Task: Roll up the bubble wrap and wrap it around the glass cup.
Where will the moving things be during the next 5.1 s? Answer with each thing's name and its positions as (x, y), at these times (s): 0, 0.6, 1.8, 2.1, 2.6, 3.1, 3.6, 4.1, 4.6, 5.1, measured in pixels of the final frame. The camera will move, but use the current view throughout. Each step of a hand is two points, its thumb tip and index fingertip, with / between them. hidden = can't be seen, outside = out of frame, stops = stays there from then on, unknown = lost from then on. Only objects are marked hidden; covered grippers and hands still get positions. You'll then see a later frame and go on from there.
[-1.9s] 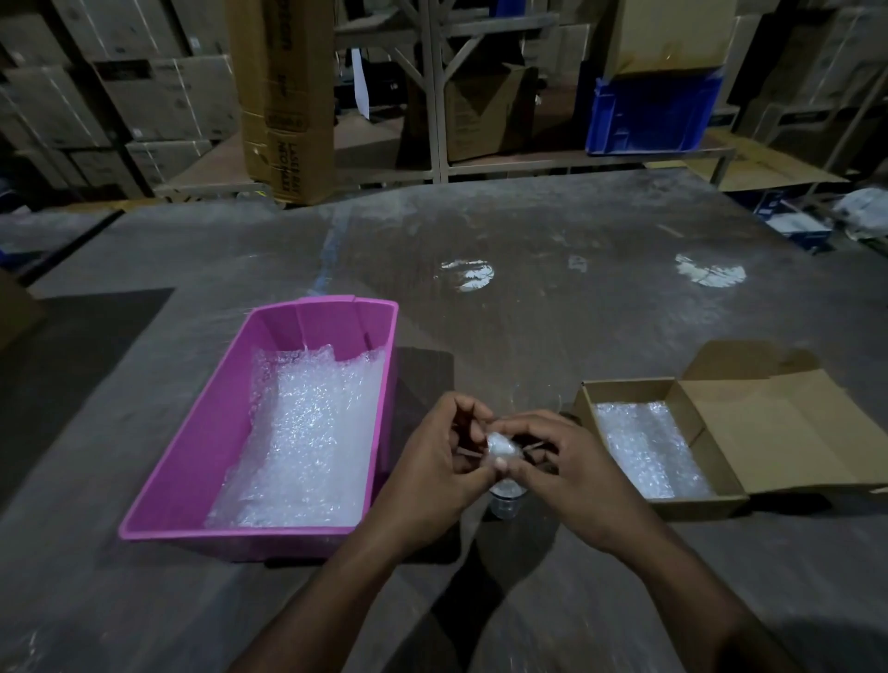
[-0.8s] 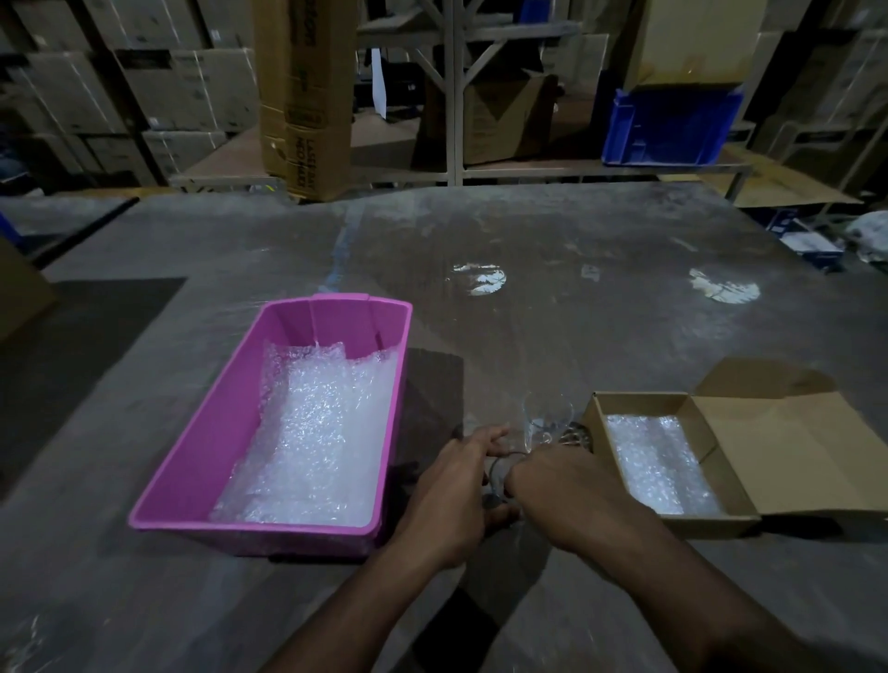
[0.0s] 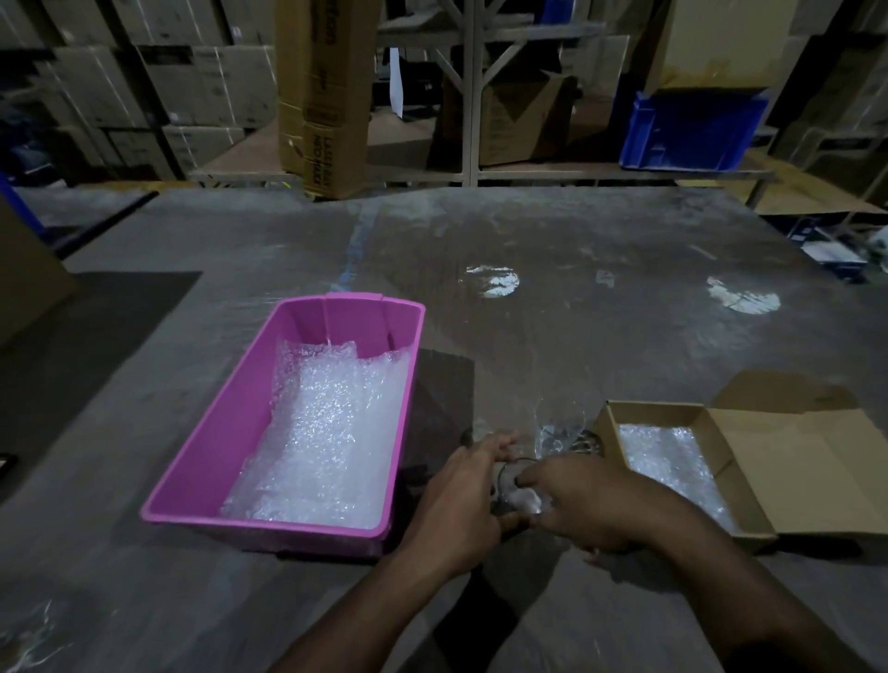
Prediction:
bubble wrap sheet: (325, 434) (325, 434) (322, 435) (306, 424) (346, 346) (433, 453) (525, 477) (531, 508) (548, 495) (528, 464)
left hand: (538, 517)/(518, 426) (413, 441)/(406, 402) (306, 487)/(283, 416) (302, 467)/(281, 387) (299, 344)/(311, 334) (345, 323)/(358, 318) (438, 421)/(438, 404) (399, 367)/(431, 419) (484, 491)/(474, 428) (460, 439)/(454, 422)
right hand: (530, 511)/(524, 500) (457, 422)/(434, 425) (333, 437)/(306, 419) (332, 373)/(314, 360) (394, 308)/(387, 288) (506, 414)/(508, 365) (602, 429)/(596, 407) (656, 432)/(610, 441) (620, 453)/(630, 381) (607, 467)/(607, 415)

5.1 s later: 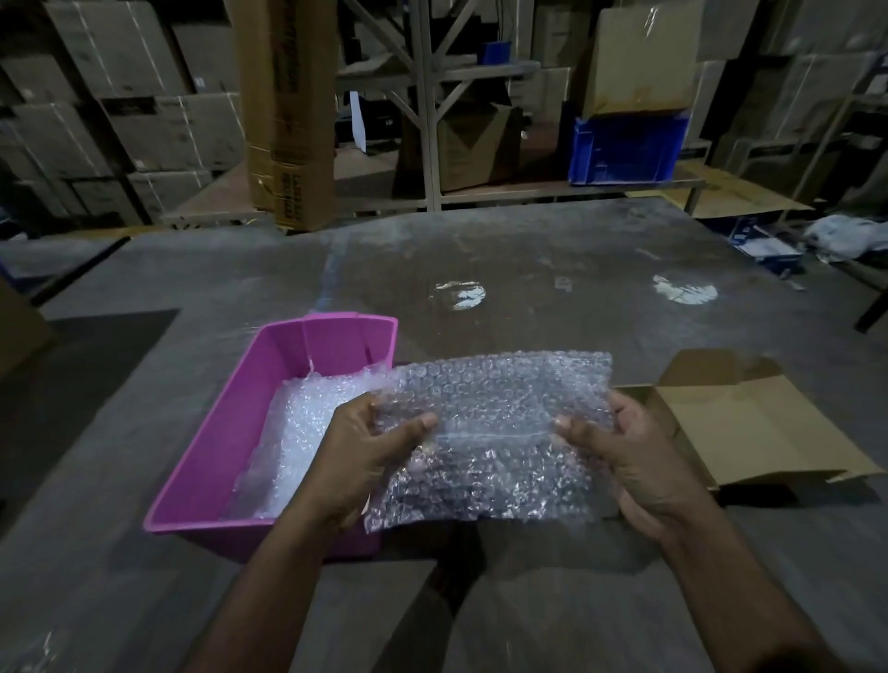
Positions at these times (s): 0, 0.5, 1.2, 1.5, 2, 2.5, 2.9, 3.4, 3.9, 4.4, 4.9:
bubble wrap sheet: (493, 438) (492, 422) (496, 476) (480, 439) (487, 445) (485, 458) (488, 436) (500, 442) (500, 462) (494, 473) (497, 474)
left hand: (432, 423)/(426, 410) (355, 366)/(423, 410) (483, 473)/(479, 465) (467, 434)/(467, 442) (470, 447)/(449, 422) (453, 428)/(470, 427) (474, 438)/(467, 410) (489, 440)/(489, 412) (511, 503)/(468, 426) (509, 503)/(492, 446) (512, 501)/(492, 447)
right hand: (556, 432)/(558, 393) (604, 388)/(568, 400) (564, 425)/(546, 387) (558, 377)/(550, 353) (500, 436)/(485, 413) (501, 446)/(486, 436) (529, 410)/(502, 408) (498, 458)/(499, 398) (502, 466)/(498, 437) (501, 463)/(498, 452) (521, 473)/(506, 464)

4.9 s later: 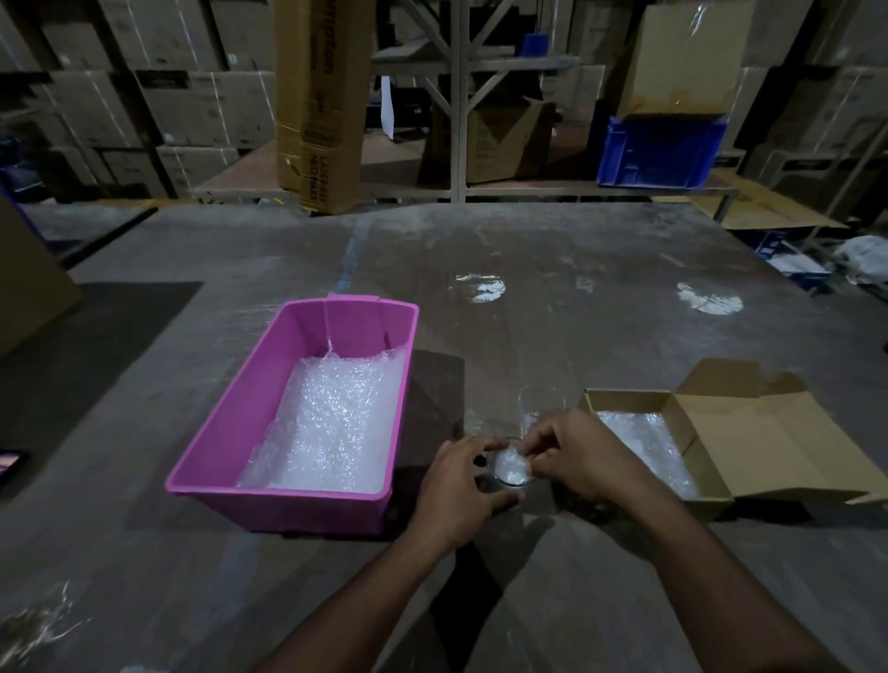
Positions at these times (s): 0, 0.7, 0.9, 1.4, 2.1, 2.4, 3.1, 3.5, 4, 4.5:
bubble wrap sheet: (329, 422) (329, 422) (329, 422) (329, 422) (329, 422) (329, 422) (329, 422) (301, 420) (294, 352) (375, 376)
left hand: (524, 494)/(506, 439) (521, 492)/(498, 425) (524, 493)/(497, 424) (524, 494)/(498, 428) (488, 455)/(464, 396) (358, 422)/(344, 400) (286, 442)/(275, 415) (288, 422)/(251, 369) (291, 365)/(267, 317) (303, 343)/(318, 323)
right hand: (535, 467)/(520, 457) (517, 465)/(514, 466) (537, 467)/(511, 453) (518, 494)/(506, 483) (520, 423)/(487, 420) (384, 405)/(368, 397) (351, 443)/(345, 444) (339, 385)/(331, 389) (336, 373)/(328, 379) (485, 324)/(474, 334)

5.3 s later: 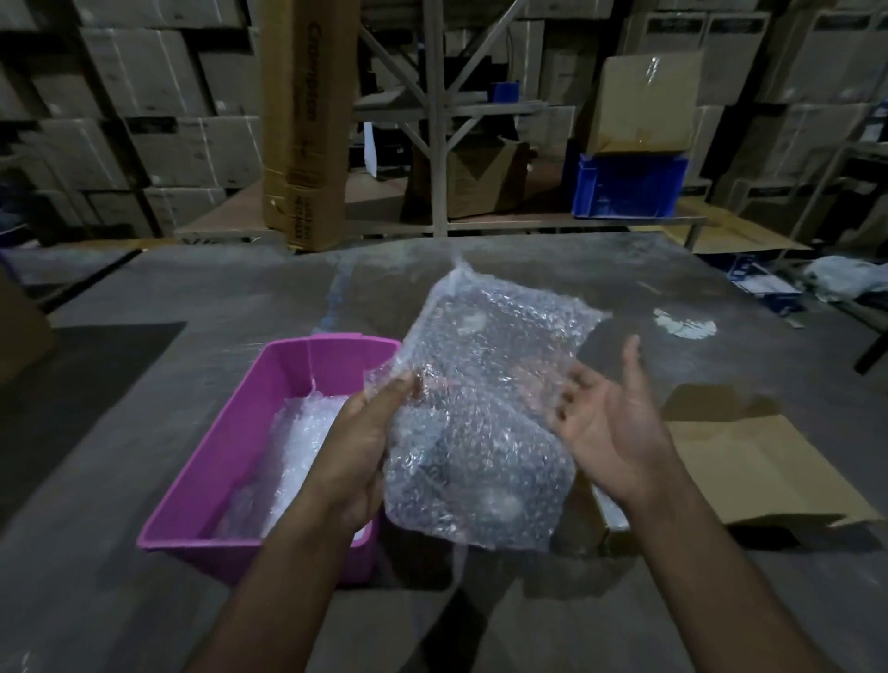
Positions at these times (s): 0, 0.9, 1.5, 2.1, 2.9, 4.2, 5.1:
bubble wrap sheet: (483, 409) (467, 411) (484, 392) (479, 386) (478, 376) (491, 398) (527, 390)
left hand: (417, 380)/(437, 381) (379, 383)/(388, 360) (414, 382)/(367, 308) (405, 353)/(392, 349) (393, 316)/(397, 321) (423, 365)/(409, 308) (467, 348)/(455, 315)
right hand: (634, 338)/(549, 351) (520, 405)/(530, 371) (554, 370)/(564, 338) (545, 351)/(558, 347) (560, 326)/(547, 324) (559, 353)/(564, 325) (603, 348)/(607, 311)

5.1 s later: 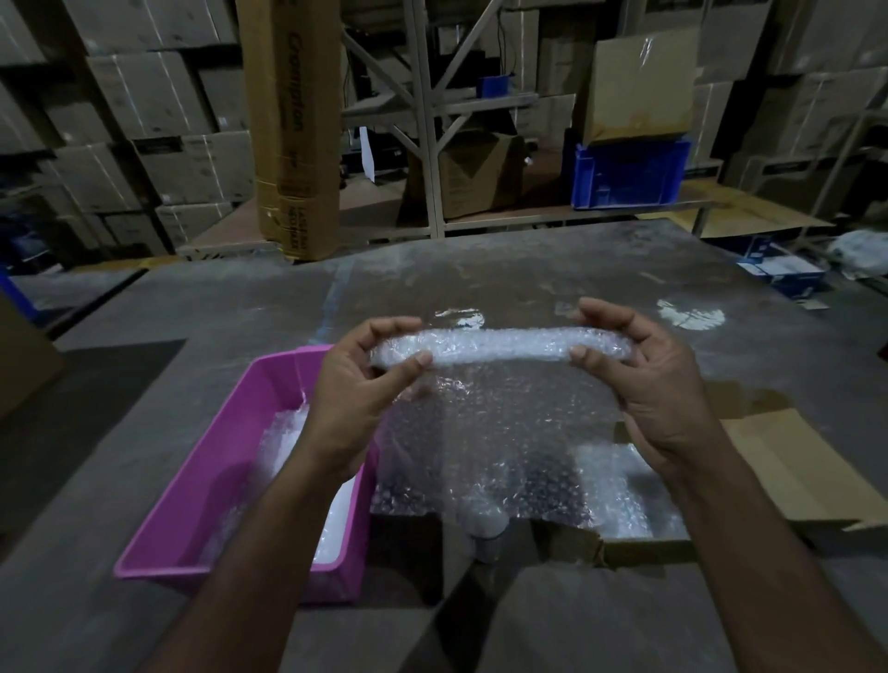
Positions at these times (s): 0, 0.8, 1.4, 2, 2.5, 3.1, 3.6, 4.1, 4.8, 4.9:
bubble wrap sheet: (497, 402) (552, 394) (564, 381) (556, 391) (516, 378) (488, 385) (486, 389) (491, 389) (484, 386) (481, 400)
left hand: (430, 361)/(418, 326) (495, 362)/(476, 350) (485, 361)/(487, 349) (490, 388)/(460, 340) (451, 381)/(443, 364) (433, 405)/(422, 357) (418, 398)/(407, 389) (430, 413)/(430, 369) (475, 387)/(456, 324) (478, 379)/(454, 328)
right hand: (575, 354)/(580, 313) (639, 341)/(618, 337) (625, 348)/(634, 327) (624, 363)/(612, 335) (590, 361)/(592, 341) (554, 379)/(558, 341) (550, 375)/(546, 353) (557, 380)/(552, 361) (508, 428)/(509, 409) (495, 445)/(501, 423)

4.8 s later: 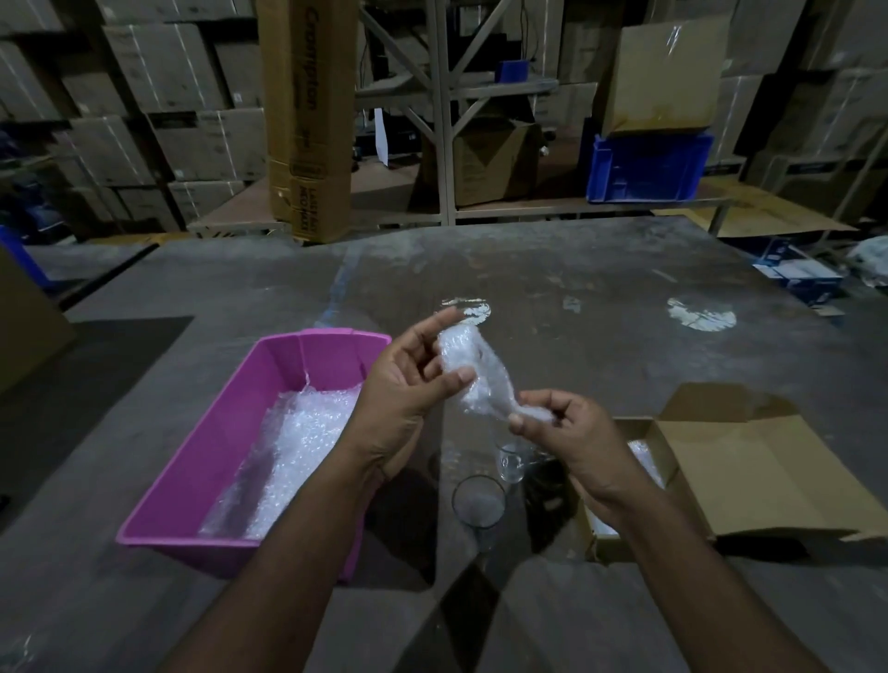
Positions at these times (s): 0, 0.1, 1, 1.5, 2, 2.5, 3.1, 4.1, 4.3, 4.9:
bubble wrap sheet: (486, 377) (481, 391) (505, 397) (517, 417) (506, 432) (503, 439) (499, 438) (508, 433) stops
left hand: (476, 378)/(460, 314) (480, 369)/(459, 317) (499, 404)/(496, 377) (503, 452)/(478, 392) (518, 457)/(503, 409) (522, 457)/(501, 409) (513, 459)/(500, 412) (520, 458)/(507, 409) stops
right hand: (508, 420)/(510, 401) (494, 436)/(501, 415) (507, 403)/(510, 379) (509, 418)/(509, 398) (510, 432)/(500, 420) (517, 434)/(504, 429) (512, 449)/(500, 440) (538, 472)/(520, 467) (526, 469)/(514, 463) (532, 448)/(497, 424)

